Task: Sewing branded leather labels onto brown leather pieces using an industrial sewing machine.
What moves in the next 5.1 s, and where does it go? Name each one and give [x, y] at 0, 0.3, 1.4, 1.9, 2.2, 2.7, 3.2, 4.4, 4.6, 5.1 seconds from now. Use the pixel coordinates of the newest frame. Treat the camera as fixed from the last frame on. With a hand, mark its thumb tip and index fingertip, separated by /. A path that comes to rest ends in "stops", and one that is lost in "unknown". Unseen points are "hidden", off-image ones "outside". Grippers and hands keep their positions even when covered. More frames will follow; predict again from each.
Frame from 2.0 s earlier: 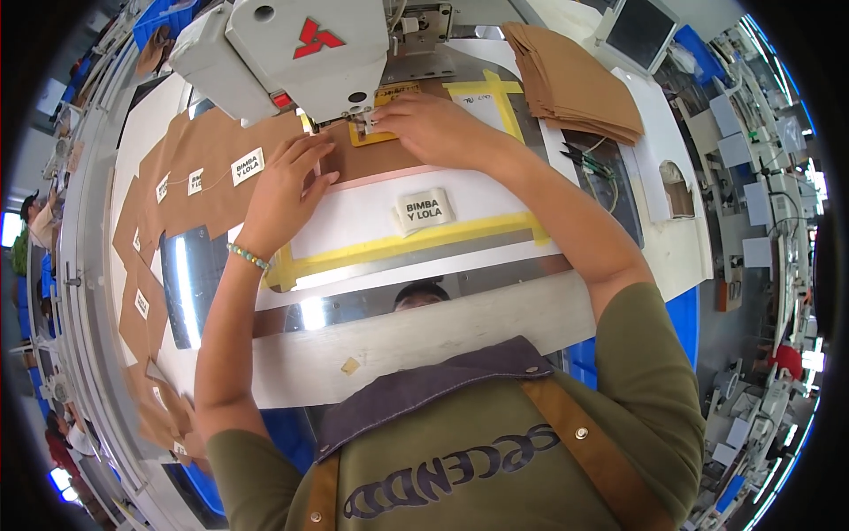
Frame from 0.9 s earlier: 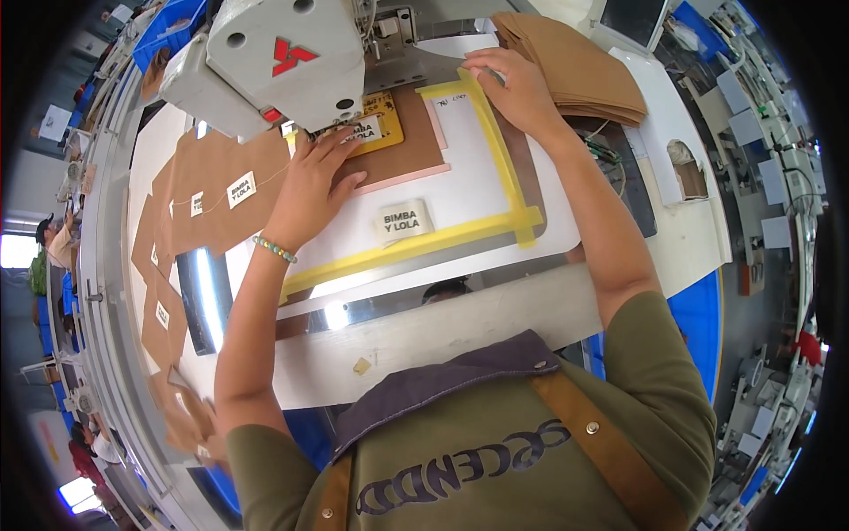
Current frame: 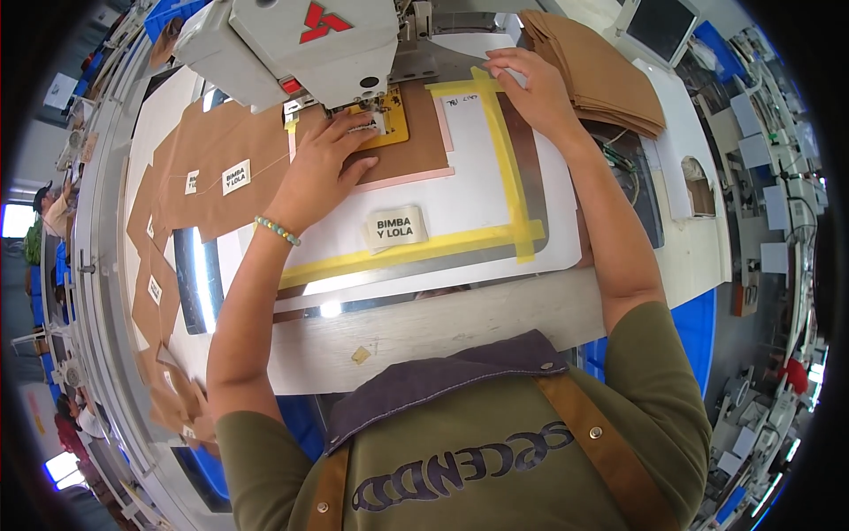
brown leather piece with white label: [371, 138] [371, 132] [367, 129] [379, 147] [269, 162] [267, 157] [248, 146] [243, 156] stops
brown leather piece with white label: [236, 177] [236, 177] [236, 177] [236, 177] [199, 202] [195, 200] [188, 186] stops
plain brown leather piece: hidden hidden hidden hidden hidden hidden hidden [445, 130] [404, 145] [380, 147]
left hand: [365, 160]/[371, 134] [366, 158]/[370, 127] [311, 162]/[315, 135] [323, 188]/[330, 172] [225, 219]/[230, 199] [253, 188]/[249, 158] [240, 169]/[229, 141] [396, 206]/[403, 191] [352, 200]/[360, 186] [314, 202]/[323, 178]
right hand: [496, 72]/[488, 63] [494, 75]/[487, 67] [433, 159]/[425, 131] [449, 167]/[455, 156] [470, 198]/[458, 160] outside/[637, 498] [673, 215]/[688, 156] [457, 198]/[438, 188] [473, 182]/[457, 169] [459, 184]/[447, 143]

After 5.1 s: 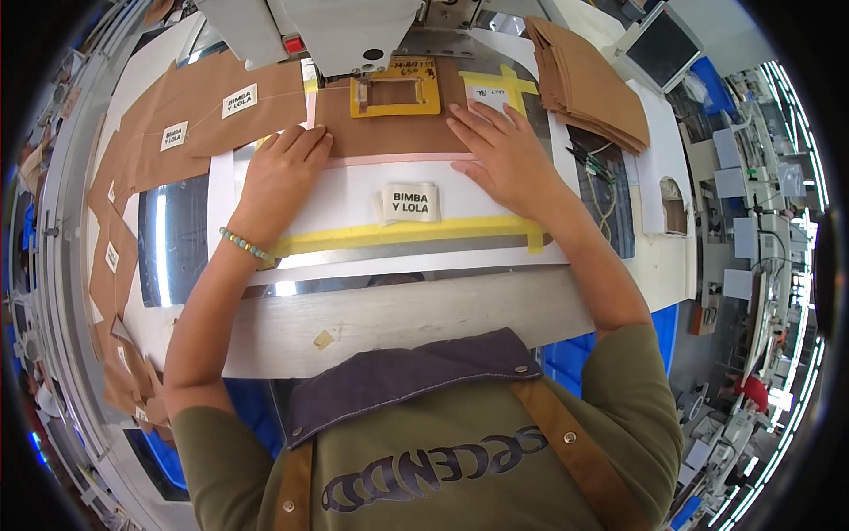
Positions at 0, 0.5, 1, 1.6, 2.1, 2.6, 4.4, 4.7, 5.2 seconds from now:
white BIMBA Y LOLA label: [410, 202] [410, 202] [410, 202] [410, 202] [410, 202] [410, 202] [415, 216] [422, 195] [428, 168]
left hand: [310, 163]/[323, 139] [322, 192]/[328, 150] [319, 190]/[330, 151] [316, 182]/[321, 135] [322, 186]/[331, 144] [287, 154]/[311, 134] [314, 143]/[328, 123] stops
right hand: [461, 164]/[455, 123] [475, 176]/[471, 126] [467, 182]/[463, 135] [471, 187]/[460, 142] [438, 218]/[432, 177] [433, 212]/[430, 165] [427, 206]/[425, 192] [440, 186]/[436, 177] [451, 168]/[444, 154]

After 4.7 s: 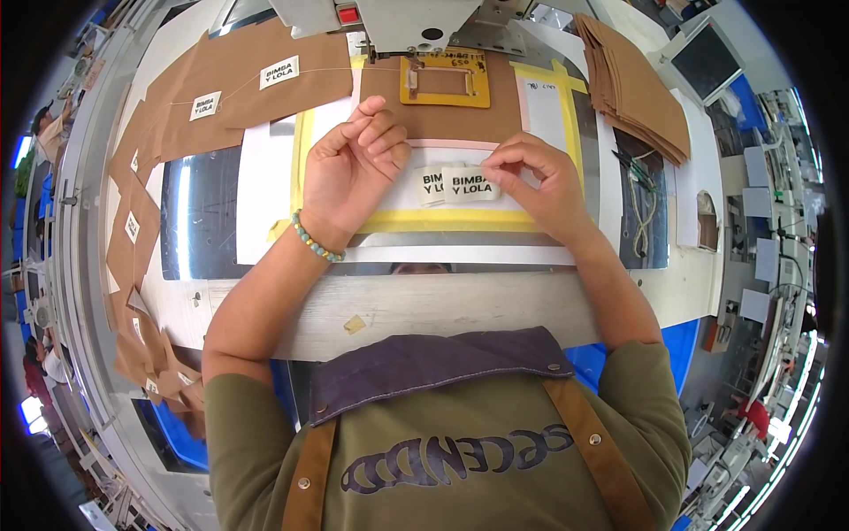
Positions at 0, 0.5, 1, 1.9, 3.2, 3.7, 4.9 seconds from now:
white BIMBA Y LOLA label: [471, 185] [478, 158] [450, 154] [415, 115] [434, 148] [432, 157] [428, 159]
left hand: [361, 121]/[377, 101] [362, 122]/[378, 106] [436, 151]/[438, 132] [405, 131]/[397, 117] [431, 151]/[424, 122] [423, 147]/[421, 138] [416, 140]/[417, 140]
right hand: [487, 177]/[484, 168] [500, 160]/[493, 145] [479, 150]/[469, 138] outside [447, 152]/[437, 132] [443, 148]/[435, 137] [455, 129]/[439, 132]

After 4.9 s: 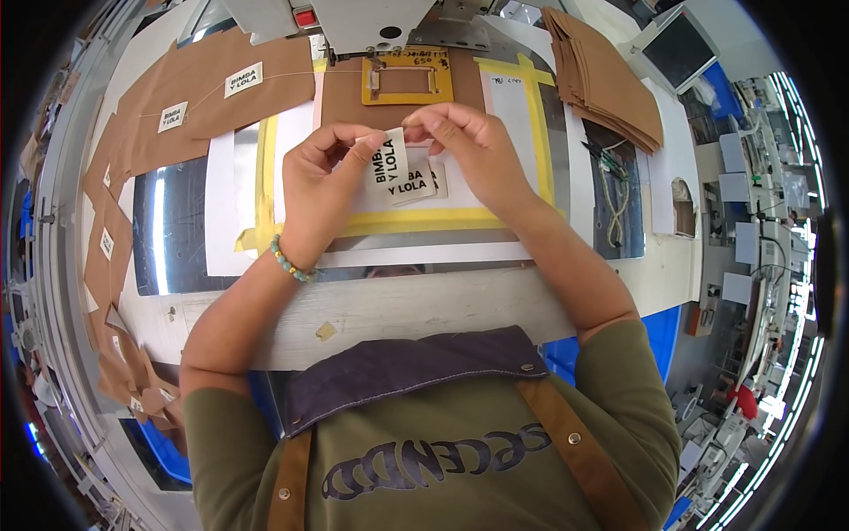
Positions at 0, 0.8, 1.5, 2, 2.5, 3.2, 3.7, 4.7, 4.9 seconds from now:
white BIMBA Y LOLA label: [387, 159] [391, 163] [383, 165] [392, 156] [397, 159] [396, 160] [388, 145] [410, 82] [404, 81]
left hand: [377, 141]/[379, 141] [391, 151]/[391, 147] [383, 146]/[384, 145] [384, 145]/[382, 144] [384, 147]/[386, 148] [395, 156]/[389, 154] [386, 151]/[379, 140] [364, 152]/[371, 113] [367, 138]/[380, 96]
right hand: [416, 127]/[401, 131] [401, 150]/[398, 149] [401, 155]/[398, 137] [406, 143]/[403, 141] [405, 145]/[401, 141] [410, 140]/[403, 131] [412, 134]/[407, 124] [432, 72]/[430, 70] [424, 70]/[423, 68]

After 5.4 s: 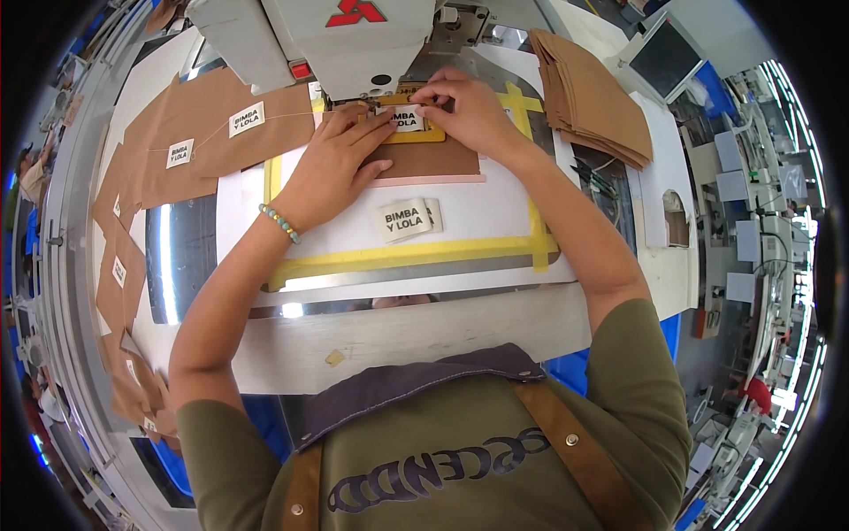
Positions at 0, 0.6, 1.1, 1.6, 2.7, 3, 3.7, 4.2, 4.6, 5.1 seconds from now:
left hand: [380, 162]/[390, 123] [382, 161]/[393, 124] [401, 156]/[413, 117] [401, 158]/[410, 124] [402, 161]/[414, 117] [401, 162]/[412, 115] [395, 159]/[406, 115] [400, 161]/[409, 117] [398, 164]/[406, 114] [405, 164]/[411, 119]
right hand: [419, 111]/[416, 105] [445, 136]/[430, 127] [434, 146]/[425, 129] [438, 146]/[429, 130] [432, 150]/[426, 129] [431, 156]/[417, 127] [428, 164]/[411, 122] [429, 156]/[423, 130] [424, 162]/[412, 125] [434, 150]/[426, 121]

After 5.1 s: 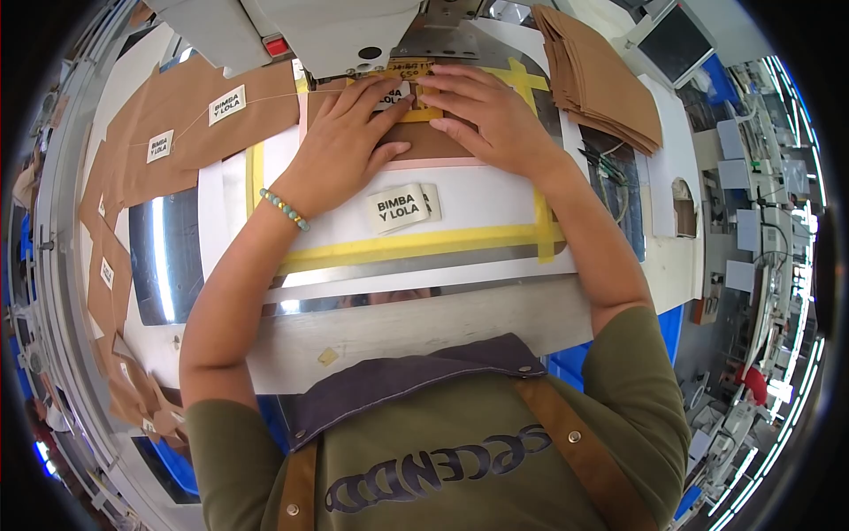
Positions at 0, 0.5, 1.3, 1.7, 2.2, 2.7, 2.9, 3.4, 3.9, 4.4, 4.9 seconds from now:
left hand: [399, 146]/[405, 97] [397, 145]/[400, 101] [362, 140]/[366, 105] [370, 147]/[377, 109] [370, 148]/[378, 108] [374, 147]/[381, 107] [373, 148]/[379, 107] [393, 143]/[405, 101] [396, 139]/[406, 95] [395, 141]/[403, 102] [396, 144]/[404, 104]

